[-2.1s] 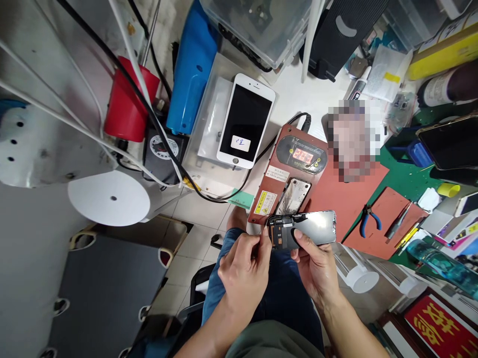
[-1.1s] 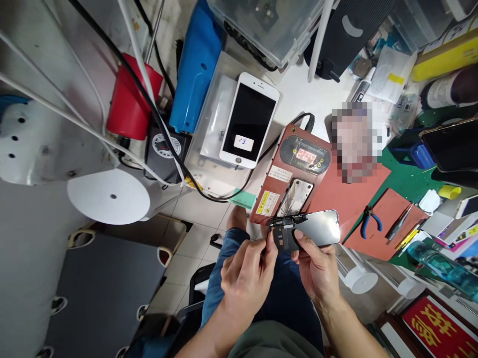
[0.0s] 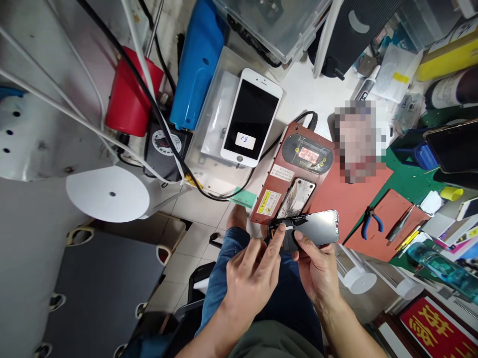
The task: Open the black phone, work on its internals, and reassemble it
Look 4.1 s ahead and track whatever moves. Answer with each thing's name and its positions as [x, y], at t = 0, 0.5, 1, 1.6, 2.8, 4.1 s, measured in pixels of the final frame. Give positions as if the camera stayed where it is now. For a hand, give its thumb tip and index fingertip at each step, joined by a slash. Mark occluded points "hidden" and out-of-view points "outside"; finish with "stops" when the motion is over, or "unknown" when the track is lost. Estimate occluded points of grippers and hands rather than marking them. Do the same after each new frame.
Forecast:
black phone screen assembly: [305, 230] [307, 230] [310, 230] [315, 229] stops
left hand: [269, 245]/[283, 228] [269, 246]/[284, 225] [274, 249]/[286, 226] [279, 247]/[280, 235] [276, 236]/[278, 253] [275, 234]/[278, 252]
right hand: [296, 232]/[300, 242] [298, 232]/[300, 235] [297, 228]/[306, 224] [298, 226]/[317, 221] [298, 227]/[314, 226] [298, 227]/[316, 217]

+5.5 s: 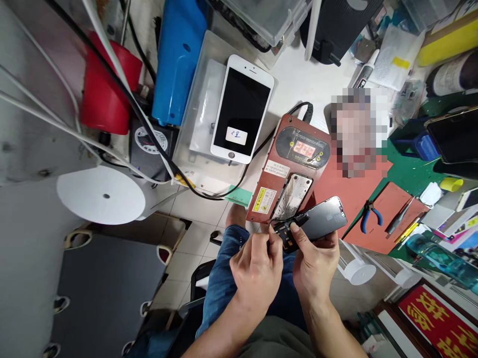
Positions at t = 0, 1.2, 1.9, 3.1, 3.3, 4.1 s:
black phone screen assembly: [311, 223] [310, 222] [309, 223] [306, 226] [305, 227] [302, 230]
left hand: [270, 232]/[273, 248] [269, 228]/[272, 245] [267, 228]/[268, 244] [258, 238]/[257, 228] [257, 244]/[261, 230] [257, 238]/[260, 235]
right hand: [295, 225]/[312, 219] [294, 225]/[312, 216] [291, 226]/[309, 220] [287, 232]/[310, 213] [287, 234]/[309, 214] [298, 229]/[305, 218]

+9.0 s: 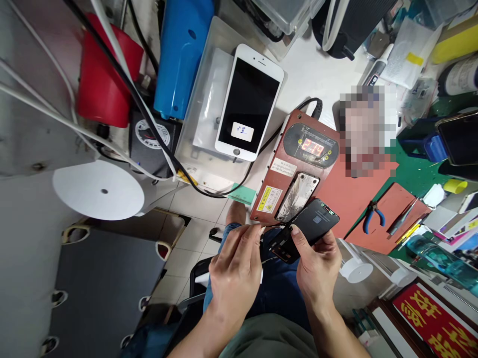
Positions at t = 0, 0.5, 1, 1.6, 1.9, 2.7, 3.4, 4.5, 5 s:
black phone screen assembly: [305, 230] [304, 230] [305, 230] [310, 231] [317, 235] [394, 346] hidden outside outside
thin black screen frame strip: [279, 225] [279, 224] [279, 224] [275, 217] [267, 223] [228, 310] [330, 347] hidden hidden
left hand: [257, 232]/[264, 227] [256, 230]/[264, 225] [256, 230]/[263, 225] [252, 229]/[257, 225] [243, 234]/[245, 232] [200, 354]/[202, 314] outside/[322, 332] unknown
right hand: [294, 229]/[305, 217] [293, 229]/[305, 217] [294, 230]/[304, 218] [301, 229]/[311, 219] [309, 232]/[318, 222] outside/[391, 307] unknown

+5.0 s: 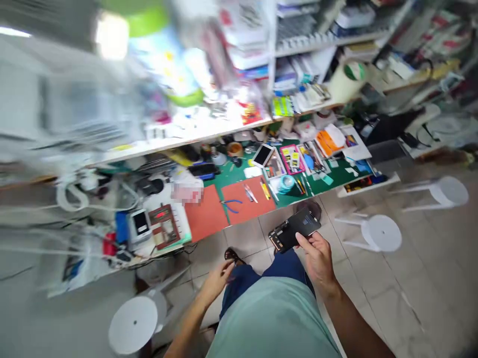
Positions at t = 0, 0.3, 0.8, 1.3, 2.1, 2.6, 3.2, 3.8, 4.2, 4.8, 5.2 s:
black phone screen assembly: [294, 230] [124, 313] [57, 300] [147, 206] [122, 216] [109, 238] [113, 242] [112, 242] [117, 243] [123, 240] [125, 239]
left hand: [240, 260]/[237, 264] [100, 311]/[150, 303] outside/[45, 328] [103, 223]/[134, 211] [101, 214]/[114, 232] [111, 226]/[119, 242] [114, 228]/[107, 250] [115, 228]/[103, 250] [111, 226]/[109, 248] [112, 226]/[124, 241] [107, 254]/[121, 240]
right hand: [296, 233]/[294, 231] [138, 310]/[116, 314] [96, 297]/[64, 309] [175, 221]/[151, 218] [155, 215]/[127, 202] [108, 216]/[120, 196] [122, 217]/[125, 198] [121, 216]/[123, 199] [126, 202]/[145, 196] [179, 215]/[183, 219] [148, 216]/[151, 230]

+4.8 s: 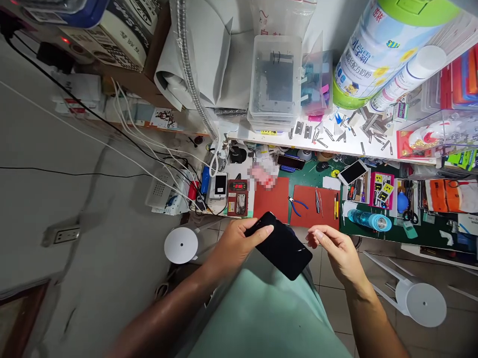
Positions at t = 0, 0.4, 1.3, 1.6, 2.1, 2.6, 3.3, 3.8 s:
black phone screen assembly: [279, 246] [272, 238] [272, 239] [275, 234] [266, 239] [265, 242] [262, 240] [251, 227]
left hand: [274, 227]/[271, 241] [259, 247]/[278, 245] [266, 251]/[278, 247] [247, 256]/[265, 241] [254, 240]/[259, 248] [255, 242]/[260, 249] [259, 241]/[261, 241] [250, 225]/[251, 227]
right hand: [314, 235]/[307, 234] [295, 227]/[284, 234] [282, 238]/[279, 234] [280, 245]/[279, 235] [271, 250]/[269, 244] [270, 249]/[267, 244] [268, 249]/[264, 240] [292, 211]/[301, 204]

